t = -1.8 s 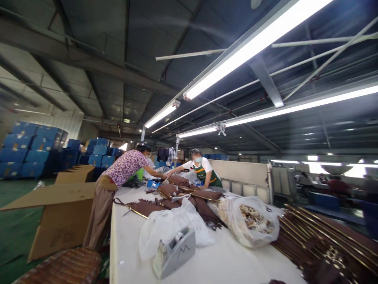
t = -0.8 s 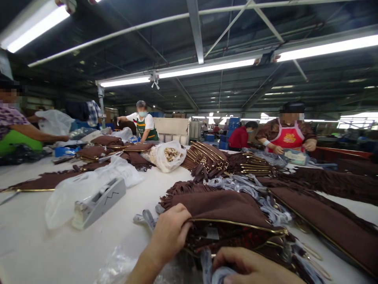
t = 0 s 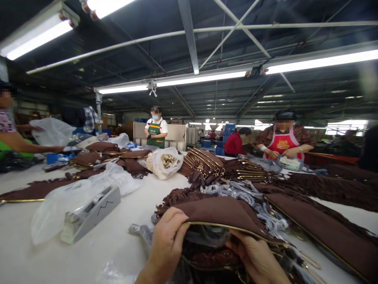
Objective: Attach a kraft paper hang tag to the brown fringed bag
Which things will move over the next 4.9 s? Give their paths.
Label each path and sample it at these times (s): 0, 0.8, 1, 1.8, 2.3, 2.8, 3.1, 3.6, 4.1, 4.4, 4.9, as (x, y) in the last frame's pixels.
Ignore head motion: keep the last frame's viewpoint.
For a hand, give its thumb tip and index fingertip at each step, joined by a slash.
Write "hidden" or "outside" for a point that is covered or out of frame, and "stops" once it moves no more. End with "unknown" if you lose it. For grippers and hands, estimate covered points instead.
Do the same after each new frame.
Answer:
brown fringed bag: (217, 218) (216, 222) (214, 222) (218, 217) (212, 218) (211, 222) (211, 226) stops
left hand: (188, 221)/(194, 228) (176, 222)/(173, 240) (176, 232)/(175, 245) (177, 223)/(193, 217) unknown
right hand: (226, 226)/(226, 213) (233, 240)/(231, 245) (235, 236)/(228, 238) (284, 232)/(266, 224) (269, 235)/(272, 237) unknown

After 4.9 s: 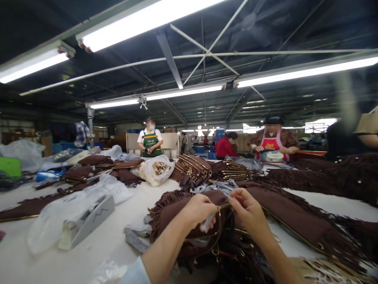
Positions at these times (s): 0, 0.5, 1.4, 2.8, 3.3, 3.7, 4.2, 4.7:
brown fringed bag: (186, 213) (189, 218) (189, 218) (196, 210) (195, 207) (196, 202) (191, 206) (192, 198)
left hand: (216, 213)/(217, 214) (224, 214)/(228, 216) (221, 214)/(224, 217) (152, 238)/(161, 220) (180, 218)/(193, 208) (178, 213)/(188, 207) (156, 207)/(169, 199) (177, 220)/(179, 223)
right hand: (227, 196)/(231, 198) (227, 205)/(227, 205) (225, 202)/(222, 205) (241, 201)/(241, 203) (234, 213)/(236, 218) (235, 209)/(238, 215) (228, 215)/(231, 221) (221, 214)/(216, 207)

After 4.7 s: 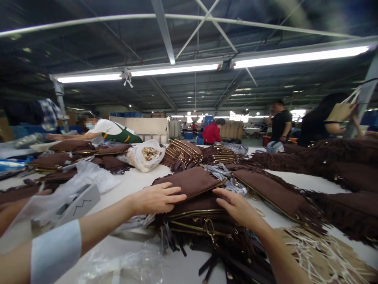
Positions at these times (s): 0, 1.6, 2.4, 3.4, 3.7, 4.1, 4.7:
brown fringed bag: (188, 184) (162, 220) (159, 235) (164, 241) (164, 243) (166, 241) (164, 226)
kraft paper hang tag with string: hidden hidden (282, 236) outside outside outside (252, 254)
left hand: (172, 208)/(173, 210) (199, 246)/(220, 237) (208, 240)/(212, 235) (219, 275)/outside (233, 279)/outside (226, 278)/(230, 267) (206, 215)/(204, 209)
right hand: (218, 199)/(211, 192) (288, 247)/(284, 250) (276, 229)/(266, 230) (276, 278)/outside outside/(223, 259) (248, 246)/(248, 261) (227, 213)/(218, 205)

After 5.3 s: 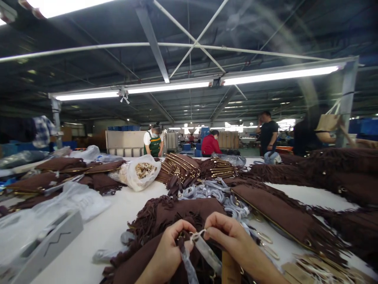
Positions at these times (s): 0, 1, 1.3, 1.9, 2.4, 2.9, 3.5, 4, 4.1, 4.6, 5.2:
brown fringed bag: (155, 260) (151, 264) (151, 266) (152, 269) (152, 270) (151, 270) (153, 270) (154, 267) (154, 266) (153, 264) (157, 279)
left hand: (195, 246)/(195, 239) (196, 229)/(192, 247) (195, 227)/(192, 245) (189, 251)/(195, 242) (194, 248)/(187, 232) (194, 247)/(187, 237) (193, 251)/(189, 234) (189, 280)/(196, 240) (184, 277)/(196, 240) (210, 278)/(212, 258) (217, 274)/outside
right hand: (205, 230)/(207, 238) (198, 232)/(193, 229) (199, 233)/(200, 243) (198, 231)/(199, 242) (196, 238)/(196, 248) (193, 239)/(194, 248) (194, 240)/(187, 238) (201, 227)/(204, 238) (201, 227)/(203, 240) (208, 223)/(206, 233) (211, 239)/(214, 245)

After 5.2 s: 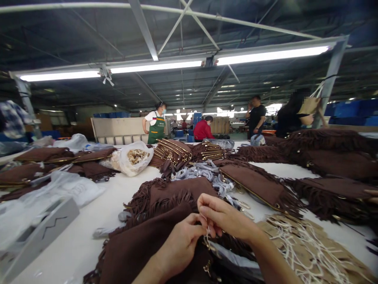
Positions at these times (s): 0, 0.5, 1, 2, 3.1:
left hand: (203, 235)/(217, 246) (212, 255)/(215, 257) (204, 225)/(205, 231) (205, 230)/(203, 241) (209, 232)/(211, 223)
right hand: (198, 209)/(201, 213) (211, 226)/(210, 230) (217, 236)/(214, 242) (213, 233)/(216, 246) (223, 232)/(225, 232)

